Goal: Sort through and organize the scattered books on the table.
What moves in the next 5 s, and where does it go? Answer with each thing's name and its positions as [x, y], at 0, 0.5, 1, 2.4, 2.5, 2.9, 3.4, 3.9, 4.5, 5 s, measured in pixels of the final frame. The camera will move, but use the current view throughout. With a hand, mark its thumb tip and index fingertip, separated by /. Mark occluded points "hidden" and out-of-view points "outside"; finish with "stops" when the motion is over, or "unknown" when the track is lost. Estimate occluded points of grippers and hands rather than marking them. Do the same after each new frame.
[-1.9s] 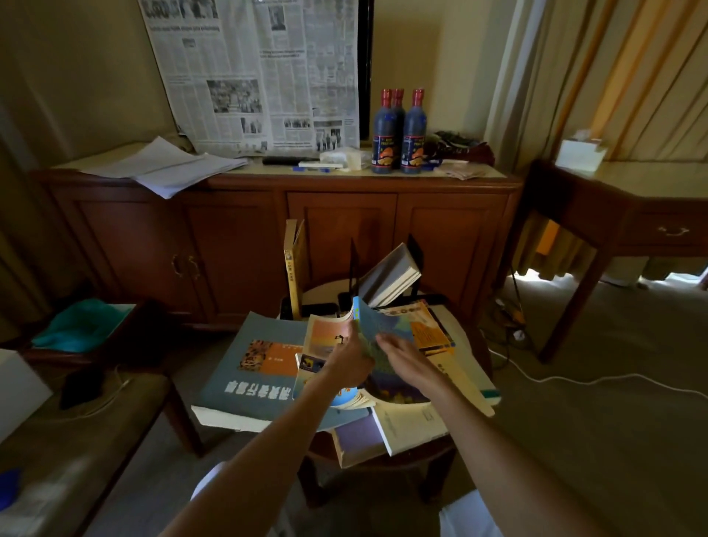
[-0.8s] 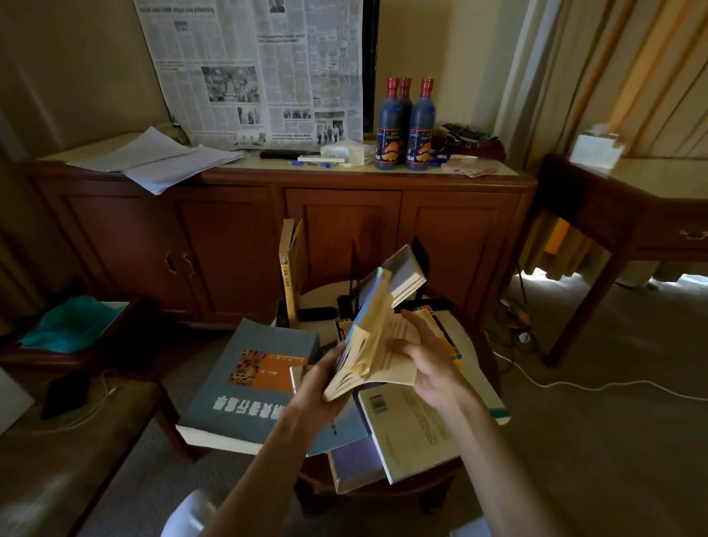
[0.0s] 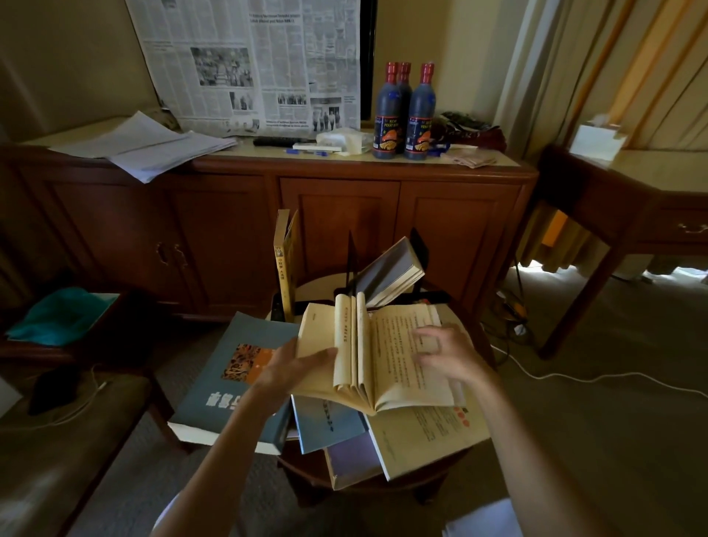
blue illustrated paperback: [371, 357] [372, 350] [379, 351] [388, 354] [385, 356] [382, 367] stops
left hand: [337, 355]/[325, 346] [356, 362]/[318, 330] [351, 348]/[333, 328] [397, 338]/[384, 317] [398, 345]/[388, 320] [411, 365]/[395, 331] [406, 364]/[397, 332] [407, 364]/[395, 333] [405, 362]/[395, 332] [359, 334]/[367, 309]
right hand: [412, 357]/[410, 333] [372, 348]/[380, 352] [388, 355]/[391, 334] [427, 384]/[423, 369] [421, 395]/[420, 385] [406, 353]/[410, 335] [421, 418]/[416, 387] [412, 374]/[415, 345] [402, 393]/[408, 363] [408, 394]/[411, 362]

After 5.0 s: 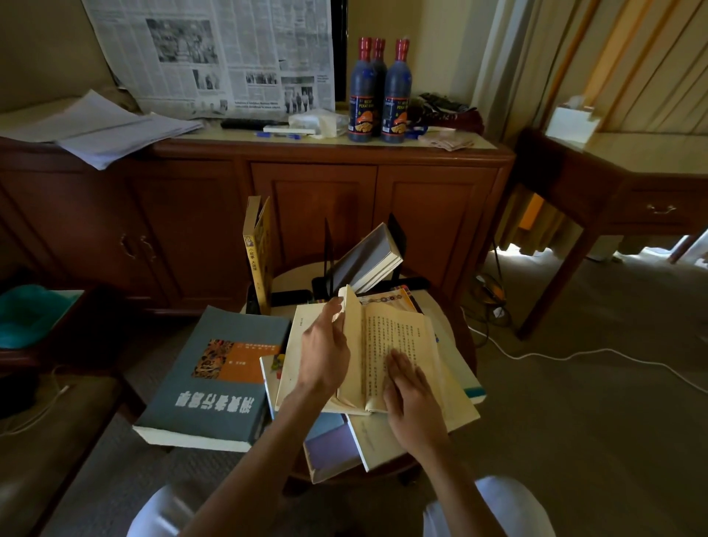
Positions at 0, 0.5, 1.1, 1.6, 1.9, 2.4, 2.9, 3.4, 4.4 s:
left hand: [335, 325]/[342, 298] [368, 358]/[353, 326] [360, 363]/[359, 342] [393, 354]/[374, 315] [388, 355]/[380, 324] [387, 355]/[378, 323] [386, 355]/[374, 316] [355, 337]/[367, 323] [385, 351]/[379, 322]
right hand: [386, 384]/[389, 351] [381, 358]/[386, 346] [365, 378]/[384, 353] [408, 378]/[406, 357] [397, 364]/[399, 342] [390, 352]/[393, 329] [403, 395]/[392, 396] [398, 378]/[395, 382] [420, 385]/[438, 338]

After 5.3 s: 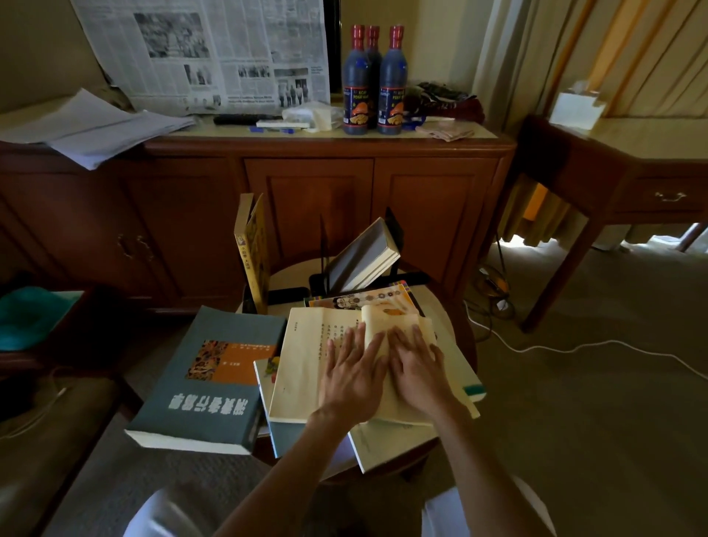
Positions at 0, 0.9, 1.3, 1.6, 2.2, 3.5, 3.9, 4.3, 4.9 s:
blue illustrated paperback: [356, 363] [363, 363] [362, 358] [364, 360] [382, 344] [352, 371] [322, 318] [321, 357] [300, 296]
left hand: [386, 356]/[380, 325] [330, 351]/[296, 304] [322, 336]/[295, 317] [319, 333]/[298, 317] [381, 325]/[380, 322] [345, 337]/[361, 340] [300, 309]/[317, 305] [299, 340]/[313, 340] [290, 303]/[300, 291]
right hand: [390, 352]/[393, 328] [392, 379]/[427, 371] [397, 370]/[421, 363] [403, 362]/[443, 340] [402, 332]/[395, 323] [382, 295]/[346, 310] [353, 335]/[339, 333] [347, 340]/[333, 336] [284, 370]/[308, 309]

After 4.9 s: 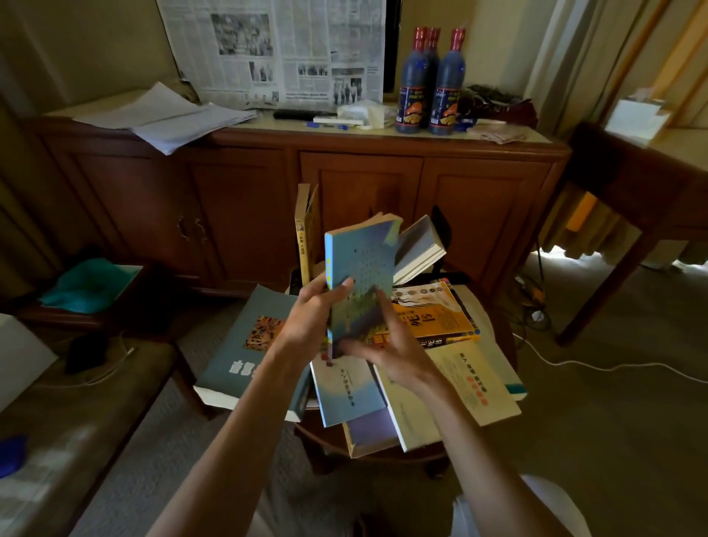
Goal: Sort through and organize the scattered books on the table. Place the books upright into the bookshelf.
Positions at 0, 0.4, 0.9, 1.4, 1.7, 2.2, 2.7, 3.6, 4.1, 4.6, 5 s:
blue illustrated paperback: [361, 279] [360, 258] [338, 235] [313, 242] [311, 240] [313, 238] [350, 253] stops
gray-covered book: [417, 250] [417, 250] [417, 250] [417, 250] [417, 250] [417, 250] [417, 250] [417, 250] [408, 249] [445, 220] [458, 204]
left hand: [352, 284]/[360, 275] [321, 256]/[345, 253] [302, 299]/[271, 284] [303, 299]/[273, 283] [303, 299]/[274, 284] [302, 299]/[274, 284] [302, 299]/[275, 282] [346, 319]/[325, 292] [344, 320]/[324, 290] [352, 293]/[330, 280] [476, 254]/[434, 192]
right hand: [344, 344]/[366, 291] [352, 287]/[357, 272] [332, 259]/[337, 260] [302, 286]/[307, 256] [299, 285]/[308, 252] [300, 281]/[315, 241] [320, 284]/[335, 251] [404, 293]/[421, 280] [410, 255]/[414, 263] [460, 193]/[457, 211] [477, 167]/[473, 193]

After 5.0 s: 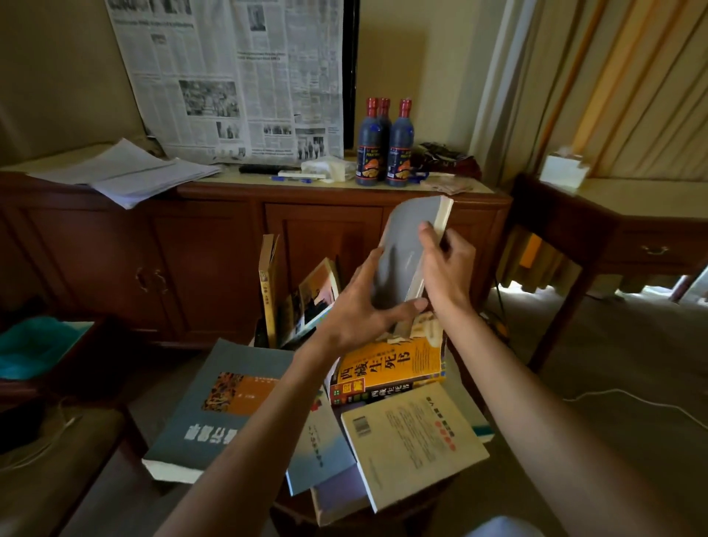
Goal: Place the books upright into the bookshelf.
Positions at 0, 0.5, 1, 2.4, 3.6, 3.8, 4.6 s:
gray-covered book: [409, 255] [388, 302] [399, 249] [376, 395] [381, 402] stops
left hand: [426, 303]/[387, 245] [394, 340]/[376, 278] [375, 279]/[386, 228] [374, 394]/[372, 359] [405, 388]/[393, 354] [402, 388]/[390, 353] [397, 386]/[383, 350]
right hand: [423, 222]/[421, 245] [378, 273]/[397, 264] [440, 222]/[447, 208] [387, 385]/[382, 377] [429, 407]/[422, 370] [409, 406]/[404, 381] [408, 452]/[404, 424]

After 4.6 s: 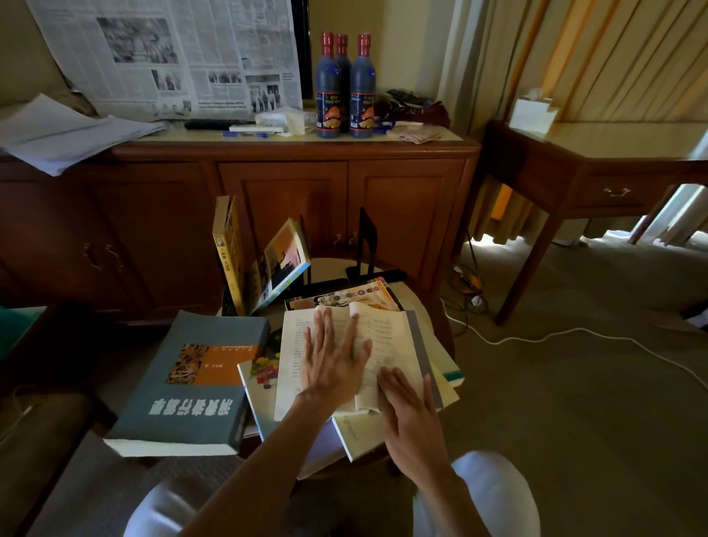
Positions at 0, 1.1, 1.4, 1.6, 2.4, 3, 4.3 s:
left hand: [367, 341]/[352, 307] [371, 347]/[346, 314] [346, 331]/[346, 316] [365, 344]/[358, 317] [368, 346]/[364, 317] [326, 329]/[321, 297] [357, 334]/[365, 326]
right hand: [379, 402]/[376, 377] [368, 373]/[372, 358] [351, 391]/[368, 365] [389, 367]/[402, 349] [372, 325]/[368, 310] [371, 349]/[369, 327] [364, 364]/[382, 324]

